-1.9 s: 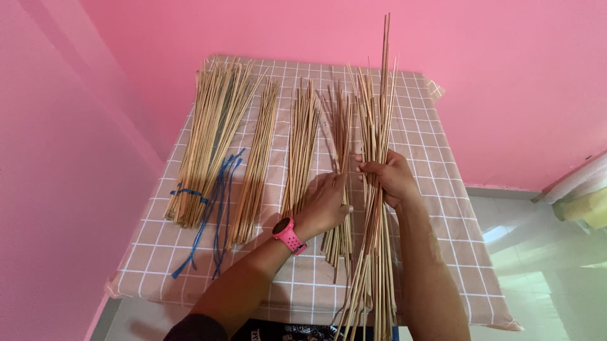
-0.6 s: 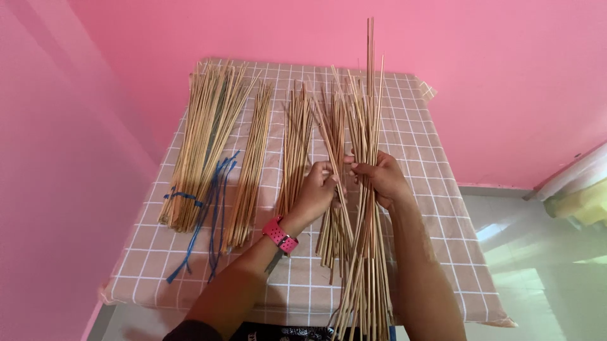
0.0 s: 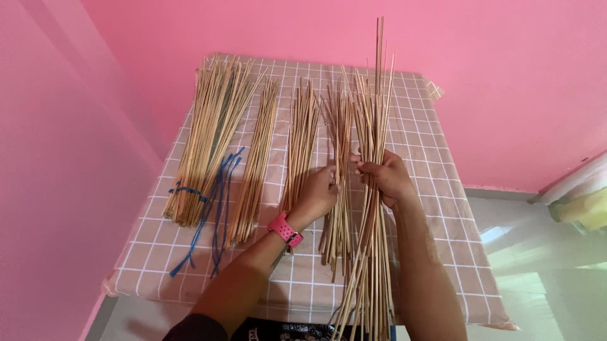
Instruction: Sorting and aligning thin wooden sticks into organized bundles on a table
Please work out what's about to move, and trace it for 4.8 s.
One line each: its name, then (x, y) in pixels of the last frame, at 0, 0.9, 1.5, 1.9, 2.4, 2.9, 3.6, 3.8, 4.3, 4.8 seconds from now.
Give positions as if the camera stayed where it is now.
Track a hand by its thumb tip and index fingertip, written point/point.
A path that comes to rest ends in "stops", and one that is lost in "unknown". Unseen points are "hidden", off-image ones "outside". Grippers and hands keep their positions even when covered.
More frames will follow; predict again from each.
loose bundle of thin wooden sticks: (373, 191) (375, 193) (376, 195) (379, 193) (387, 192) (385, 192) (386, 189) (388, 190) (392, 189) (396, 185)
left hand: (343, 189)/(339, 173) (365, 188)/(343, 173) (359, 181)/(360, 185) (346, 153)/(345, 153) (354, 131)/(354, 130) (338, 139)/(340, 147) (359, 183)/(356, 197) (354, 223)/(354, 231) (369, 255)/(366, 244) (345, 234)/(343, 243)
right hand: (357, 165)/(360, 152) (360, 162)/(366, 154) (366, 163)/(367, 152) (367, 161)/(368, 148) (370, 156)/(375, 152) (370, 158)/(376, 157) (375, 155)/(377, 154) (376, 153)/(376, 152) (383, 148)/(393, 152) (407, 135)/(389, 141)

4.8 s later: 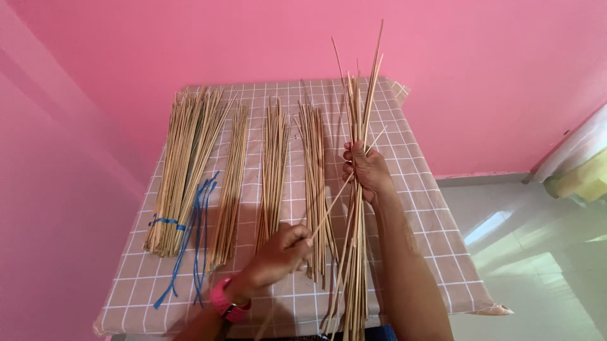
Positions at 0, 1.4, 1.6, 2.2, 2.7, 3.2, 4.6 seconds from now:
left hand: (310, 243)/(310, 251) (328, 194)/(307, 186) (332, 189)/(314, 186) (340, 184)/(338, 192) (329, 188)/(324, 193) (328, 219)/(318, 226) (339, 230)/(340, 222)
right hand: (357, 139)/(345, 147) (338, 149)/(343, 153) (338, 151)/(342, 153) (334, 160)/(338, 154) (337, 152)/(339, 156) (339, 151)/(339, 153) (344, 147)/(341, 149)

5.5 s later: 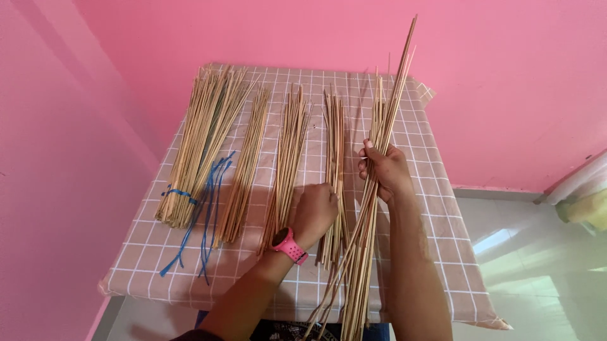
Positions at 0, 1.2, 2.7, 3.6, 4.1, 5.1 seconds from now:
left hand: (337, 197)/(333, 202) (355, 234)/(354, 230) (338, 178)/(332, 181) (353, 221)/(351, 216) (339, 219)/(341, 210) (339, 178)/(328, 178)

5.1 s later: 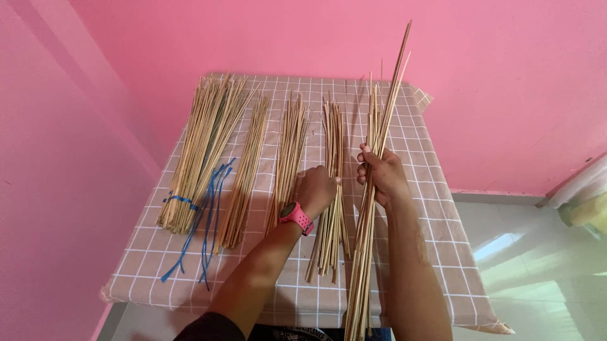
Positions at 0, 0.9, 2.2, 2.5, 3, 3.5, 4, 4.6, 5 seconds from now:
loose bundle of thin wooden sticks: (369, 191) (370, 190) (455, 115) (433, 130) (397, 168) (387, 174) (388, 174) (390, 176) (387, 173)
left hand: (337, 182)/(326, 183) (365, 197)/(362, 201) (421, 213)/(421, 203) (405, 226)/(417, 222) (392, 211)/(384, 208) (385, 218)/(381, 219) (377, 213)/(377, 211) (378, 213)/(374, 209) (382, 208)/(381, 208)
right hand: (365, 146)/(362, 147) (369, 146)/(364, 145) (422, 145)/(422, 129) (404, 167)/(400, 164) (386, 174)/(385, 179) (379, 174)/(380, 178) stops

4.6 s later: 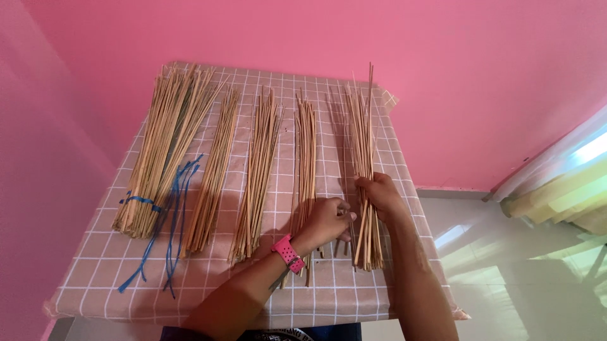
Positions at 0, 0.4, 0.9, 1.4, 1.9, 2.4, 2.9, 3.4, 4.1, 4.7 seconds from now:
left hand: (353, 213)/(349, 208) (358, 207)/(355, 207) (354, 205)/(352, 204) (349, 214)/(348, 212) (358, 204)/(357, 207) (357, 211)/(355, 210) (349, 213)/(348, 209) (348, 212)/(342, 203) (355, 200)/(346, 175) (357, 196)/(352, 197)

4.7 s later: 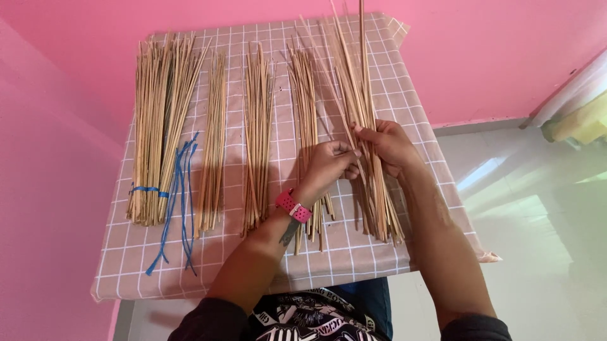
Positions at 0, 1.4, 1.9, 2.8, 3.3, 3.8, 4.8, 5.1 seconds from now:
loose bundle of thin wooden sticks: (367, 135) (366, 136) (369, 137) (379, 130) (373, 132) stops
left hand: (361, 152)/(356, 153) (370, 156)/(368, 162) (369, 155)/(363, 156) (365, 178)/(358, 187) (373, 174)/(371, 178) (368, 166)/(365, 164) (361, 168)/(358, 164) (368, 166)/(369, 166)
right hand: (353, 127)/(357, 132) (354, 129)/(357, 127) (354, 141)/(360, 127) (367, 126)/(370, 115) (363, 132)/(364, 117) (356, 133)/(361, 116) (365, 131)/(369, 111) (362, 132)/(366, 113)

